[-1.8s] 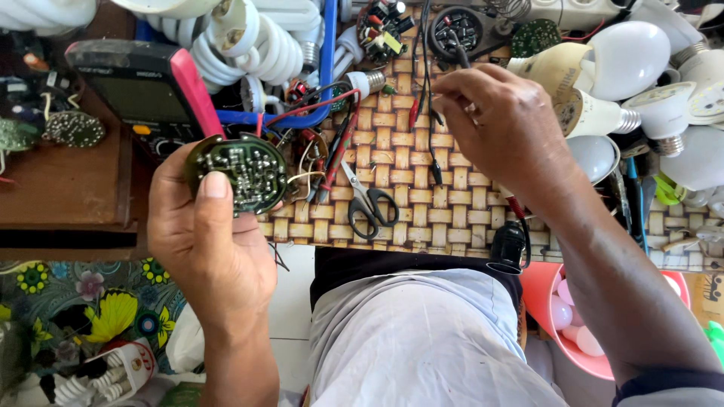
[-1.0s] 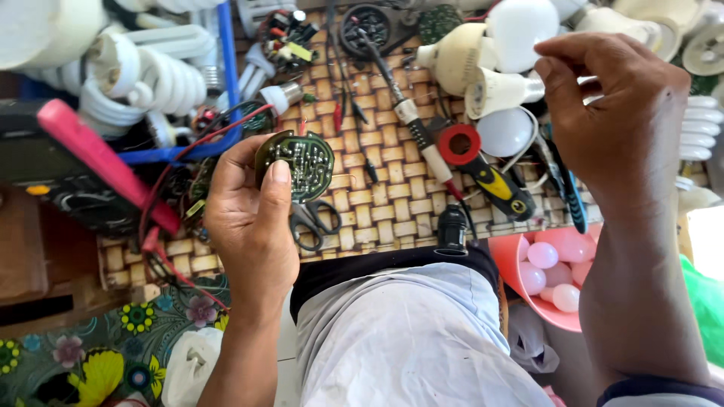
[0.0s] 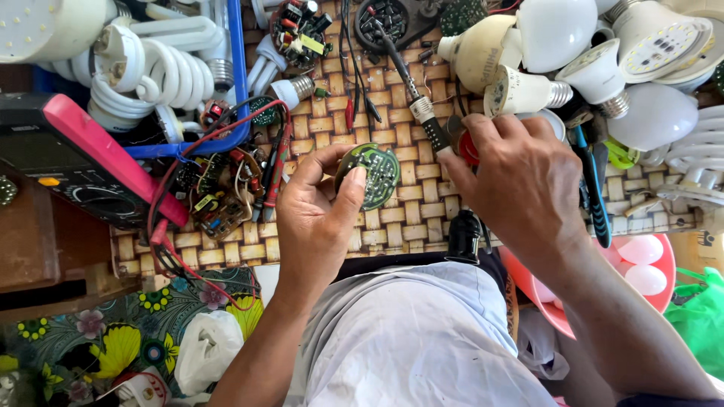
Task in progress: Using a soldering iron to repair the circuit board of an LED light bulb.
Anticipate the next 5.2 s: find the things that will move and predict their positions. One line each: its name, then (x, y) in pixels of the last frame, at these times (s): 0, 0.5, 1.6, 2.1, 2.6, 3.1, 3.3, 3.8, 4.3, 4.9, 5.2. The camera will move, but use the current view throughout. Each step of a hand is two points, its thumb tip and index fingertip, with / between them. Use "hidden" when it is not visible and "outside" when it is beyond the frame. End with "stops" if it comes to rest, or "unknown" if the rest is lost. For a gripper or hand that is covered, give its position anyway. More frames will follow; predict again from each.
round green circuit board: (370, 175) (314, 164) (336, 160) (355, 157) (350, 162) (357, 165) (352, 161) (363, 159) (348, 162) (328, 159) (327, 156)
soldering iron: (422, 110) (422, 110) (422, 110) (422, 110) (422, 110) (422, 110) (422, 110) (422, 110) (423, 107) (435, 125) (477, 159)
red solder wire spool: (471, 147) (414, 194) (405, 219) stops
left hand: (358, 173)/(356, 153) (301, 167)/(293, 147) (330, 159)/(329, 138) (349, 161)/(347, 140) (342, 159)/(339, 141) (351, 164)/(345, 142) (344, 161)/(338, 141) (355, 160)/(351, 142) (335, 153)/(339, 138) (320, 145)/(326, 131) (318, 145)/(325, 131)
right hand: (441, 149)/(476, 131) (404, 196)/(408, 190) (367, 168)/(360, 170) (379, 167)/(371, 179) (356, 202)/(369, 175) (373, 163)/(376, 171) (380, 173)/(382, 172) (371, 179)/(376, 175) (437, 125)/(442, 126) (440, 154)/(451, 128) (469, 174)/(491, 161)

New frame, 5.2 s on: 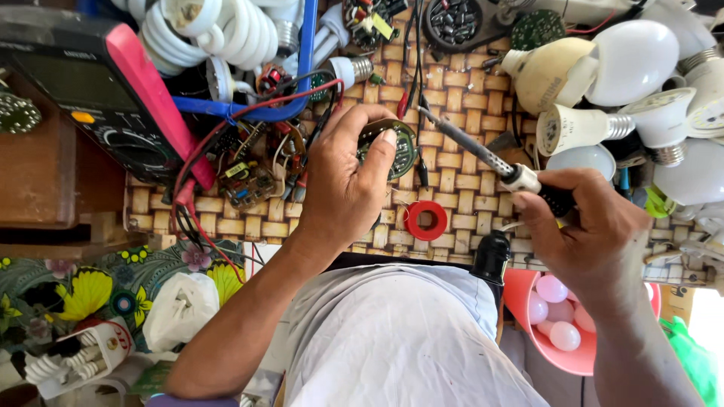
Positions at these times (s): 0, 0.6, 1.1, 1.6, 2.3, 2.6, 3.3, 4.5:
soldering iron: (520, 179) (512, 187) (504, 188) (500, 183) (505, 182) (505, 182) (504, 181) (500, 183)
left hand: (385, 135)/(392, 121) (386, 137)/(392, 127) (383, 138)/(389, 128) (380, 137)/(388, 126) (376, 139)/(385, 128) (376, 141)/(385, 132) (374, 140)/(384, 129) (369, 141)/(385, 126)
right hand: (521, 194)/(545, 186) (506, 199)/(531, 191) (498, 202)/(523, 192) (495, 198)/(516, 186) (498, 194)/(524, 183) (499, 194)/(527, 181) (493, 195)/(525, 182) (491, 202)/(522, 183)

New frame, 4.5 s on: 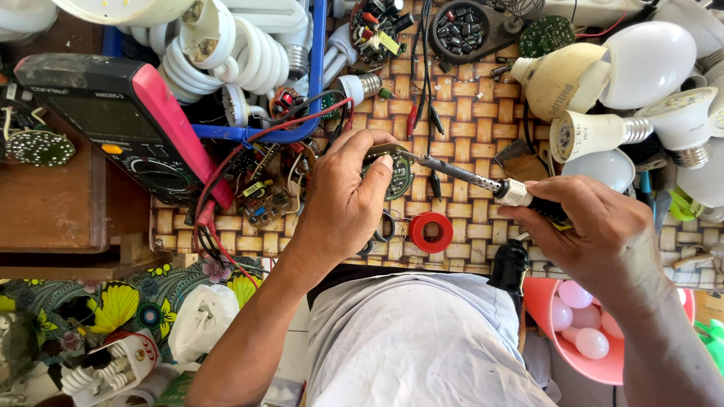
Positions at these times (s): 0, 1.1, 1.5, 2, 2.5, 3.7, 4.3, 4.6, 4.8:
round green circuit board: (387, 171) (430, 158) (435, 150) (433, 146) (426, 146) (423, 156) (425, 158) stops
soldering iron: (514, 193) (469, 170) (459, 177) (443, 176) (467, 164) stops
left hand: (381, 161)/(395, 144) (421, 152)/(418, 144) (421, 153)/(416, 147) (415, 156)/(411, 146) (413, 155)/(405, 147) (416, 157)/(414, 142) (417, 158)/(414, 144) (419, 159)/(418, 142) (421, 160)/(423, 142)
right hand: (505, 214)/(536, 195) (428, 198)/(462, 179) (428, 198)/(449, 194) (436, 193)/(446, 181) (442, 188)/(449, 181) (446, 184)/(449, 182) (449, 183)/(450, 180) (450, 186)/(450, 181) (453, 189)/(451, 187)

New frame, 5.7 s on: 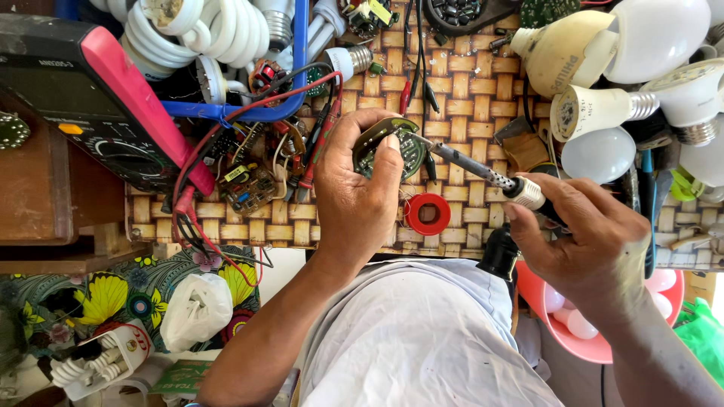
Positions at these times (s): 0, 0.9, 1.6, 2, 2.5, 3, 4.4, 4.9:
round green circuit board: (390, 148) (389, 152) (384, 152) (382, 153) (380, 154) (380, 152) (378, 154) (373, 154)
soldering iron: (526, 192) (520, 190) (520, 185) (519, 184) (522, 179) (527, 177) (526, 179) (545, 180)
left hand: (387, 141)/(394, 124) (386, 142)/(393, 127) (382, 143)/(389, 128) (380, 143)/(389, 128) (380, 145)/(392, 130) (379, 146)/(392, 127) (377, 150)/(390, 126) (372, 147)/(382, 123)
right hand: (517, 199)/(528, 182) (509, 202)/(524, 179) (506, 197)/(523, 172) (504, 198)/(524, 168) (510, 191)/(524, 160) (514, 189)/(532, 160) (514, 193)/(532, 167) (536, 201)/(551, 167)

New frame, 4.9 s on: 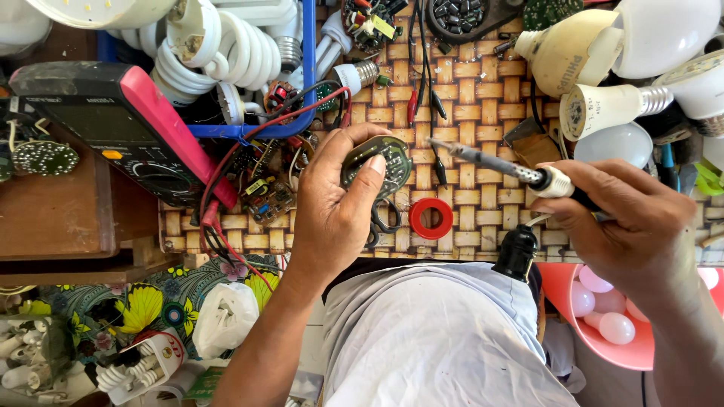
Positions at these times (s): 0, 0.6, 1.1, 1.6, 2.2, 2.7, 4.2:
round green circuit board: (378, 166) (427, 167) (431, 161) (434, 155) (410, 161) (481, 182) (466, 193)
soldering iron: (552, 182) (483, 160) (484, 156) (480, 150) (492, 148) (526, 135) (533, 145)
left hand: (376, 159)/(386, 136) (423, 163)/(423, 140) (399, 158)/(412, 130) (410, 164)/(412, 129) (425, 201)/(389, 145) (468, 220)/(470, 183) (442, 226)/(434, 185)
right hand: (544, 203)/(558, 169) (447, 192)/(469, 173) (463, 175)/(472, 156) (456, 175)/(467, 161) (476, 167)/(486, 149) (511, 158)/(486, 132) (505, 172)/(495, 156)

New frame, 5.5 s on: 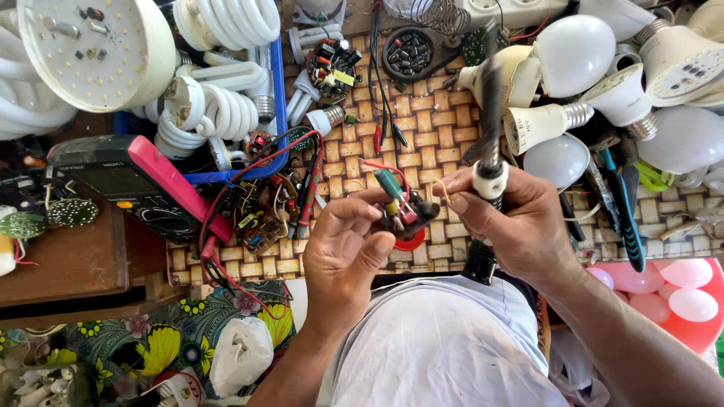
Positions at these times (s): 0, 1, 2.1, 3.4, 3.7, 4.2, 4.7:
round green circuit board: (407, 213) (406, 211) (402, 215) (334, 216) (336, 217) (338, 221) (340, 225)
soldering iron: (490, 179) (469, 181) (458, 176) (490, 209) stops
left hand: (386, 239)/(376, 222) (373, 230)/(388, 204) (394, 235)/(386, 198) (337, 222)/(335, 194) (340, 221)/(335, 190) (340, 225)/(344, 197) (341, 228)/(348, 201)
right hand: (452, 199)/(450, 189) (436, 205)/(429, 194) (433, 203)/(428, 196) (474, 226)/(486, 186) (475, 226)/(486, 188) (474, 221)/(483, 188) (469, 223)/(483, 192)

